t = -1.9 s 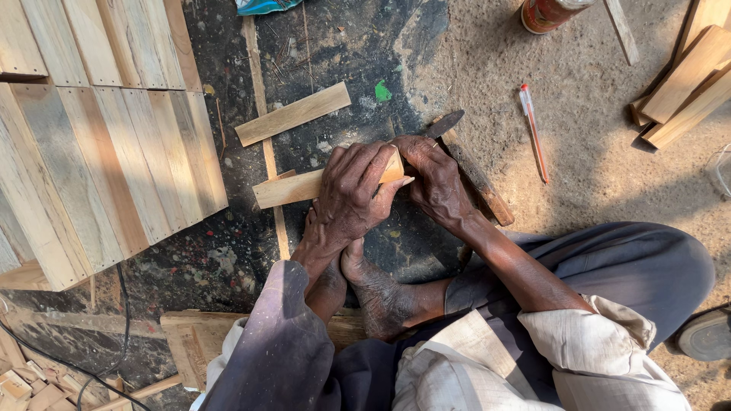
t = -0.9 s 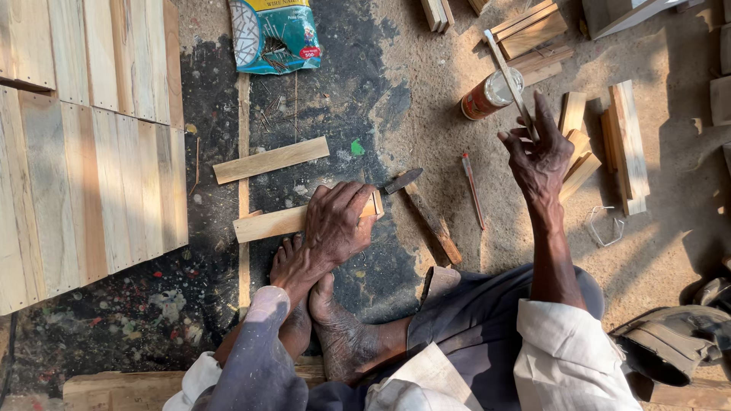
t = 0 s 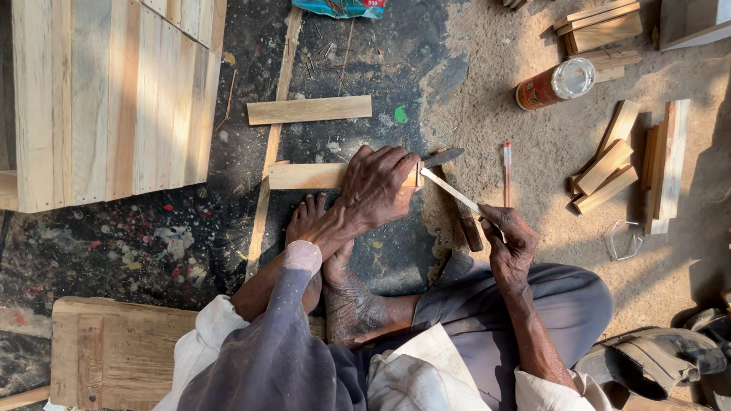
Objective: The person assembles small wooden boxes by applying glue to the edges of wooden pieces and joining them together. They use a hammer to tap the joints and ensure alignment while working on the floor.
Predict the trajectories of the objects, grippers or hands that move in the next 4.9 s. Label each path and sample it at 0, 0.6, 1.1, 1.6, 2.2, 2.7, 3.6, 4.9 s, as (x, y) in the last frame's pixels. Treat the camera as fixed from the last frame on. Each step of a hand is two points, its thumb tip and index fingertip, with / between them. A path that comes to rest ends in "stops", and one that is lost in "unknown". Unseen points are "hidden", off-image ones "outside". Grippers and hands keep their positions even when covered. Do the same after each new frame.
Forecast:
thin wooden glue stick: (455, 194) (454, 196) (453, 198) (454, 189) (460, 183) (458, 186) (457, 192) (583, 68)
right hand: (484, 221)/(483, 205) (488, 223)/(488, 207) (486, 224)/(485, 207) (491, 213)/(488, 198) (493, 207)/(495, 199) (496, 211)/(491, 205) (492, 213)/(491, 201) (584, 107)/(614, 82)

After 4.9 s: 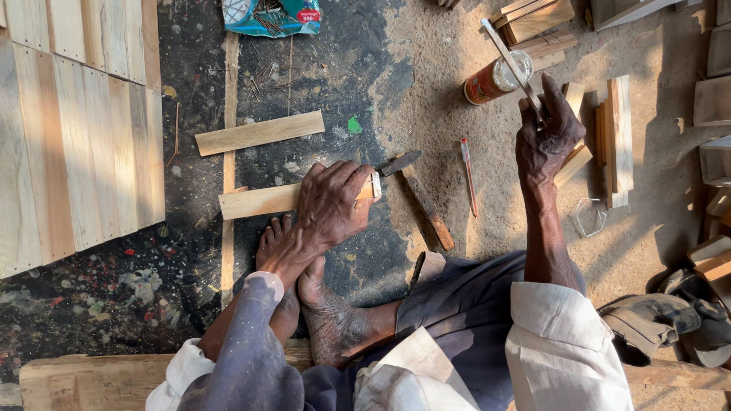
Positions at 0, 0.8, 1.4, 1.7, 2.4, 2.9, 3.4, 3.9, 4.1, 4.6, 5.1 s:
wooden slat frame with short end pieces: (299, 196) (306, 194) (316, 191) (316, 185) (320, 183) (325, 182) (328, 180) (334, 179) (335, 181) stops
thin wooden glue stick: (512, 66) (545, 117) stops
left hand: (369, 196)/(369, 170) (366, 198)/(370, 162) (375, 198)/(379, 161) (374, 194)/(378, 161) (379, 191)/(381, 158) (382, 190)/(385, 157) (382, 189)/(388, 156) (390, 186)/(395, 156) stops
right hand: (524, 100)/(546, 74) (376, 190)/(373, 167) (384, 182)/(377, 157) (384, 180)/(379, 155) (386, 181)/(381, 157) (388, 183)/(383, 156) (389, 180)/(386, 155) (392, 182)/(390, 156) (392, 181)/(391, 154) (386, 194)/(400, 158) (390, 196)/(406, 162)

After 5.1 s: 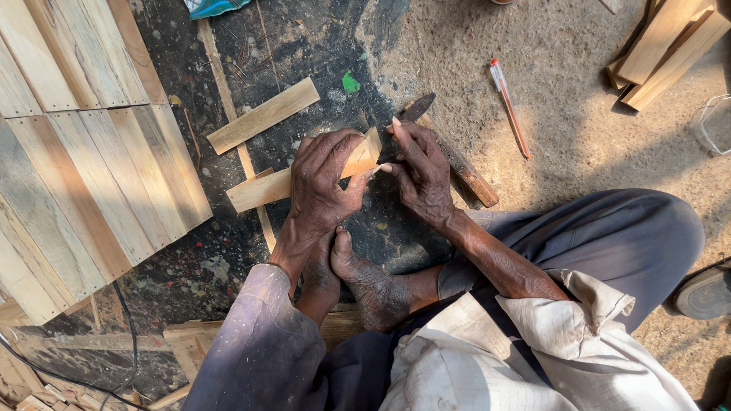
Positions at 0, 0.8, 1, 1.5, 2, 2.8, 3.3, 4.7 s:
wooden slat frame with short end pieces: (303, 177) (294, 181) (290, 183) (289, 184) (290, 182) (290, 184) (283, 189) (280, 193)
hammer with wooden handle: (449, 147) (449, 147) (449, 147) (449, 147) (449, 147) (449, 147) (436, 141) (425, 175)
left hand: (369, 168)/(360, 137) (362, 174)/(354, 138) (359, 177)/(350, 141) (361, 182)/(344, 142) (359, 176)/(346, 141) (358, 179)/(343, 145) (353, 178)/(341, 153) (346, 188)/(335, 159)
right hand: (380, 171)/(382, 132) (367, 161)/(355, 135) (366, 162)/(353, 138) (352, 167)/(346, 142) (366, 162)/(353, 147) (355, 166)/(345, 148) (405, 184)/(411, 138) (404, 237)/(408, 208)

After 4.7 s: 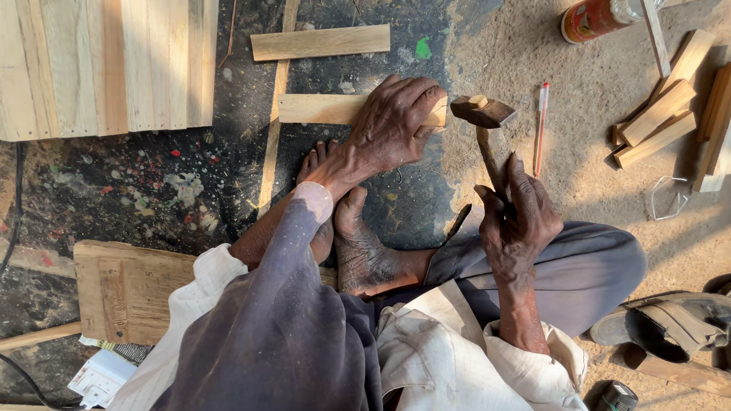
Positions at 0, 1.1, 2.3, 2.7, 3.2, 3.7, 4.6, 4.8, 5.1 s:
wooden slat frame with short end pieces: (361, 110) (382, 105) (390, 102) (387, 102) (381, 103) (379, 103) (389, 102) (382, 103) (367, 106)
hammer with wooden handle: (488, 148) (496, 98) (465, 95) (465, 95) (465, 95) (465, 95) (465, 95) (465, 95) (455, 121)
left hand: (430, 129)/(440, 94) (444, 126)/(459, 87) (443, 123)/(460, 84) (440, 123)/(460, 84) (442, 124)/(460, 85) (442, 124)/(459, 83) (448, 121)/(465, 84) (444, 123)/(458, 86) (443, 125)/(448, 86)
right hand: (480, 187)/(517, 153) (487, 127)/(522, 100) (454, 110)/(463, 83) (451, 117)/(471, 81) (452, 131)/(461, 94) (442, 116)/(457, 82) (446, 124)/(462, 82) (451, 122)/(471, 78) (447, 154)/(483, 112)

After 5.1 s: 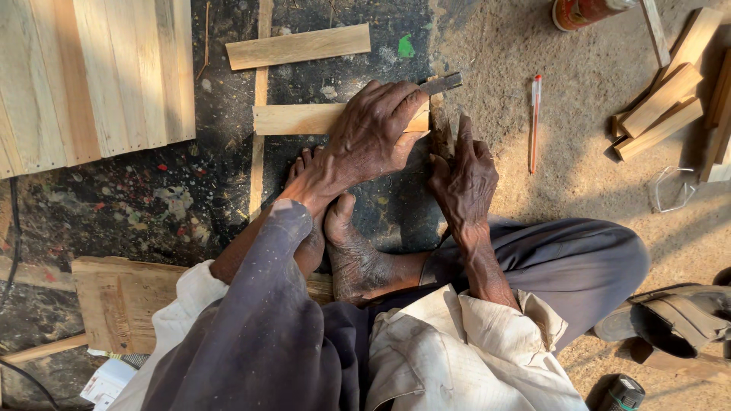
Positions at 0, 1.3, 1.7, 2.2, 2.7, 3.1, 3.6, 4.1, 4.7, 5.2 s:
hammer with wooden handle: (441, 123) (488, 178) (467, 175) (505, 192) (470, 165) (460, 158) (474, 174) (478, 175) (472, 185) (460, 174)
left hand: (422, 134)/(424, 94) (409, 137)/(413, 103) (408, 136)/(414, 102) (413, 136)/(418, 102) (410, 134)/(417, 102) (402, 135)/(415, 105) (405, 134)/(416, 102) (403, 136)/(414, 104) (402, 137)/(418, 79) (402, 137)/(419, 79)
right hand: (433, 160)/(467, 114) (458, 216)/(508, 175) (501, 211)/(495, 178) (486, 217)/(523, 191) (485, 200)/(487, 173) (474, 196)/(481, 173) (475, 192)/(480, 170) (480, 190)/(491, 174) (476, 195)/(488, 173) (471, 189)/(479, 166)

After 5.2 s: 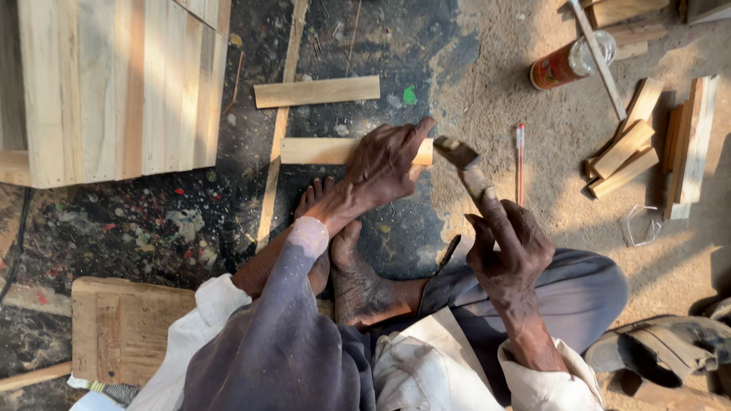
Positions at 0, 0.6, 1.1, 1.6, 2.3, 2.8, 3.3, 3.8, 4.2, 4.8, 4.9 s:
wooden slat frame with short end pieces: (356, 151) (355, 152) (354, 153) (356, 154) (354, 216) (363, 170) (365, 127) stops
hammer with wooden handle: (476, 185) (485, 169) (502, 148) (539, 138) (452, 149) (452, 149) (452, 149) (481, 162) (498, 154) (467, 160) (464, 159)
left hand: (412, 167)/(429, 119) (414, 165)/(433, 119) (429, 162)/(441, 129) (442, 166)/(446, 130) (347, 168)/(328, 140) (308, 169)/(298, 141) (301, 141)/(266, 115) (350, 159)/(337, 141) (417, 133)/(423, 114) stops
right hand: (475, 210)/(484, 187) (483, 213)/(489, 183) (459, 187)/(486, 158) (469, 177)/(489, 150) (411, 202)/(419, 172) (418, 173)/(426, 131) (443, 138)/(464, 97) (464, 189)/(480, 171) (465, 183)/(488, 157) (441, 184)/(465, 160) (442, 183)/(466, 160)

